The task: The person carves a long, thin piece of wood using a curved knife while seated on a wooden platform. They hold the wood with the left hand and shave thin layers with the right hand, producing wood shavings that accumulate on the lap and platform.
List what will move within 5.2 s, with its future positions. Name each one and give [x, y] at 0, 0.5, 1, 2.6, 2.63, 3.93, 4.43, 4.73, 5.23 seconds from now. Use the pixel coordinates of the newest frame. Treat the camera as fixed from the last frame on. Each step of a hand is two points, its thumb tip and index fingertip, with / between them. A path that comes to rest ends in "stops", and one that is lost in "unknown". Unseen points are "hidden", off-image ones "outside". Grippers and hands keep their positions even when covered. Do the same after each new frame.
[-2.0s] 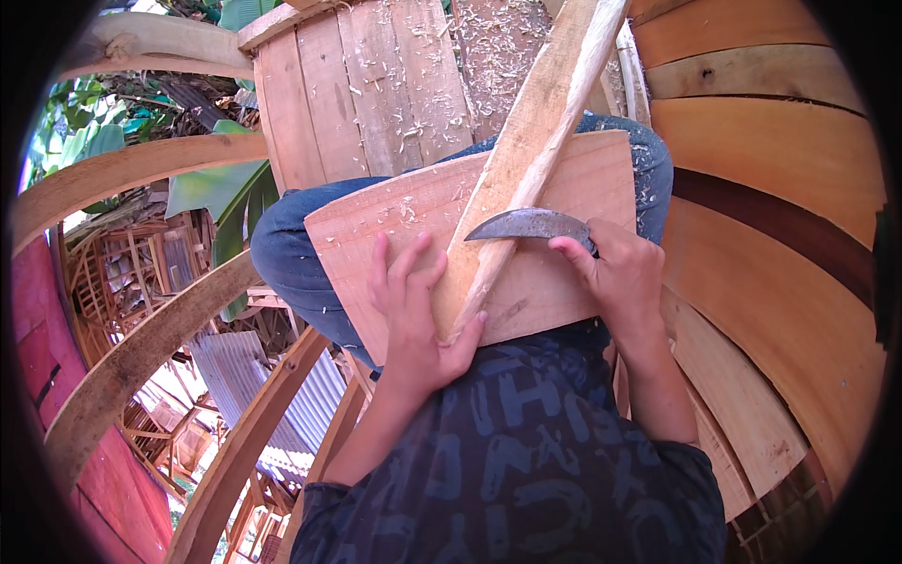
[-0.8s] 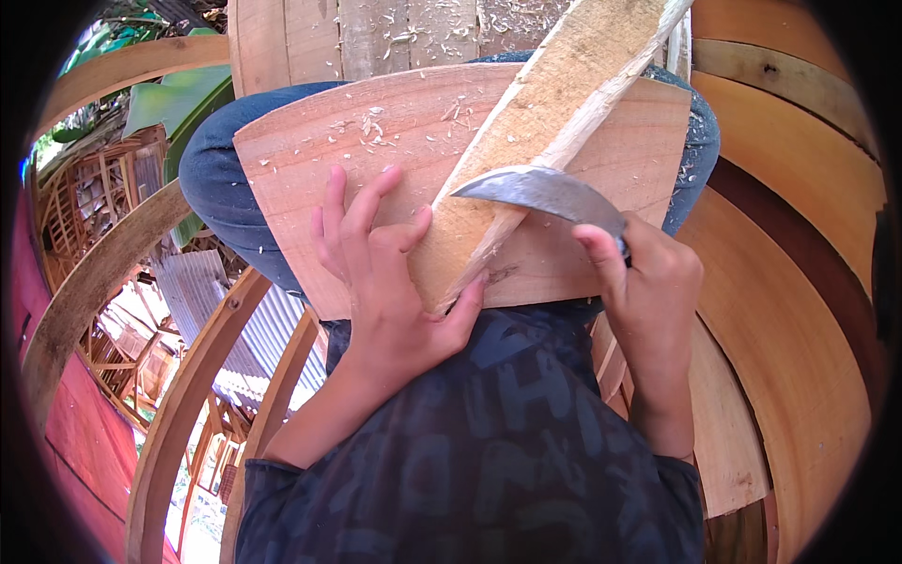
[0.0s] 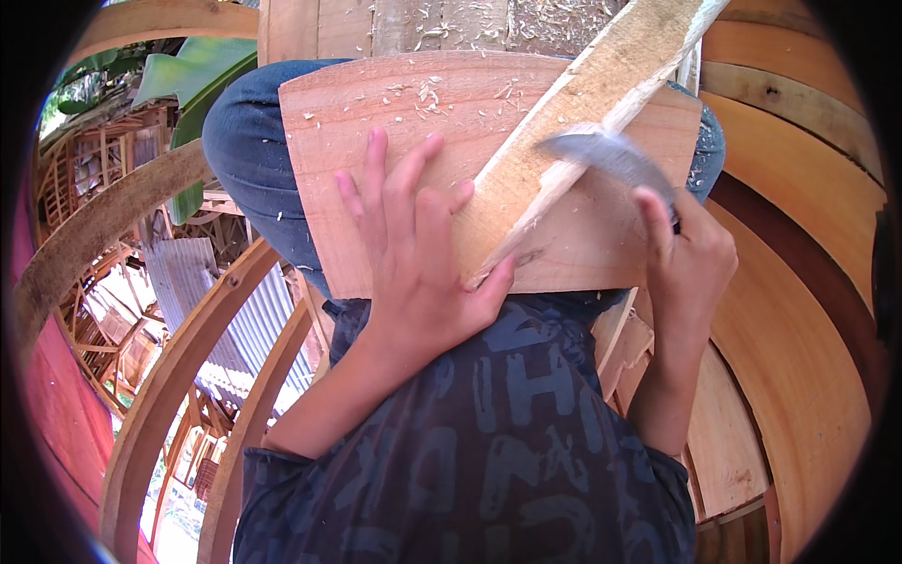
curved steel knife: [623, 159] [561, 183] [612, 189] [572, 181] [563, 179] [585, 188] [607, 172] [601, 167] [556, 199]
long pale strip of wood: [584, 110] [576, 113] [555, 112] [560, 113] [564, 113] [585, 115] [580, 116] stops
left hand: [495, 253]/[465, 190] [492, 258]/[451, 194] [477, 256]/[451, 197] [485, 259]/[452, 198] [484, 258]/[451, 196] [500, 254]/[428, 196] [499, 254]/[420, 194] stops
right hand: [633, 191]/[678, 225] [581, 209]/[626, 241] [610, 223]/[644, 235] [574, 211]/[618, 228] [575, 205]/[622, 226] [599, 234]/[636, 270] [617, 222]/[648, 255] [607, 224]/[639, 255] [576, 242]/[612, 270]

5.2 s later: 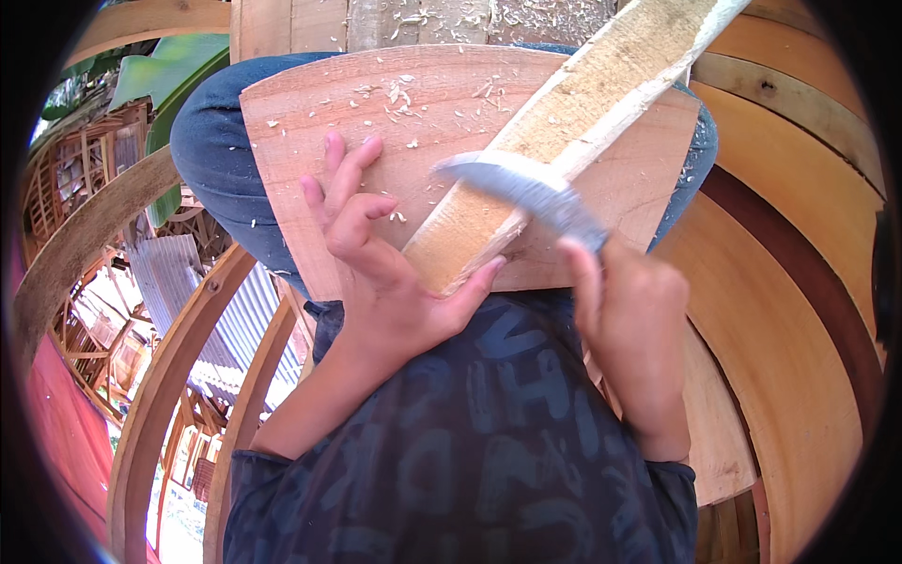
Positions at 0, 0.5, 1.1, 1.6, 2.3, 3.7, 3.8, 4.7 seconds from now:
curved steel knife: [547, 197] [596, 157] [601, 160] [554, 209] [606, 166] [636, 158] [555, 221] [659, 152]
long pale strip of wood: [572, 113] [590, 105] [585, 112] [590, 118] [587, 113] [589, 112] [589, 113] [592, 122]
right hand: [568, 244]/[604, 272] [595, 220]/[621, 251] [614, 216]/[636, 252] [583, 304]/[581, 285] [596, 297]/[589, 292] [626, 279]/[616, 288] [606, 292]/[596, 300] [631, 280]/[617, 296]

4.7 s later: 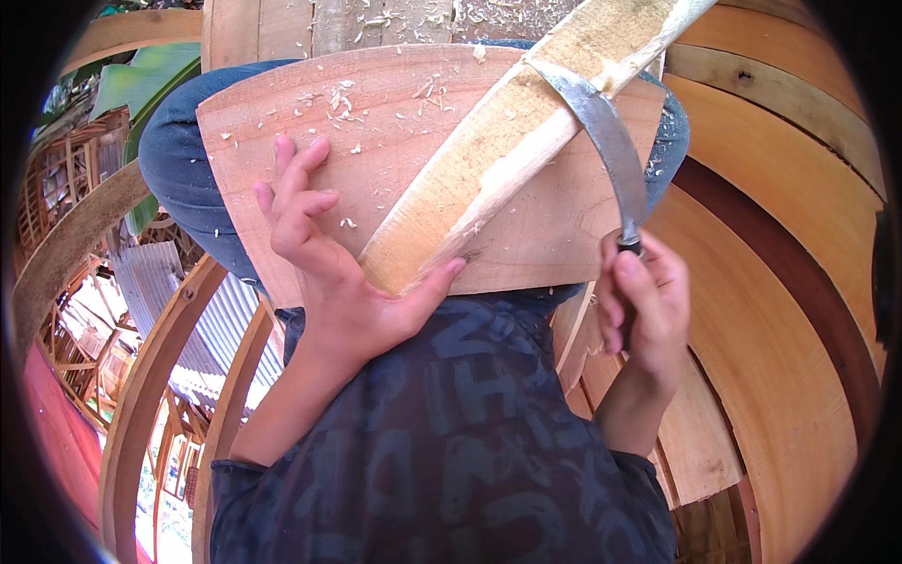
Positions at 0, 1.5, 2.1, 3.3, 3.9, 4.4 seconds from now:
curved steel knife: [610, 137] [577, 175] [522, 215] [590, 119] [612, 108] [569, 136]
long pale strip of wood: [533, 110] [560, 114] [563, 111] [531, 107] stops
left hand: [453, 250]/[342, 180] [446, 274]/[375, 233] [449, 264]/[381, 217] [444, 246]/[361, 190] stops
right hand: [583, 271]/[571, 288] [603, 228]/[617, 238] [556, 222]/[595, 241] [565, 174]/[599, 201] [594, 160]/[611, 192] [554, 201]/[586, 228]

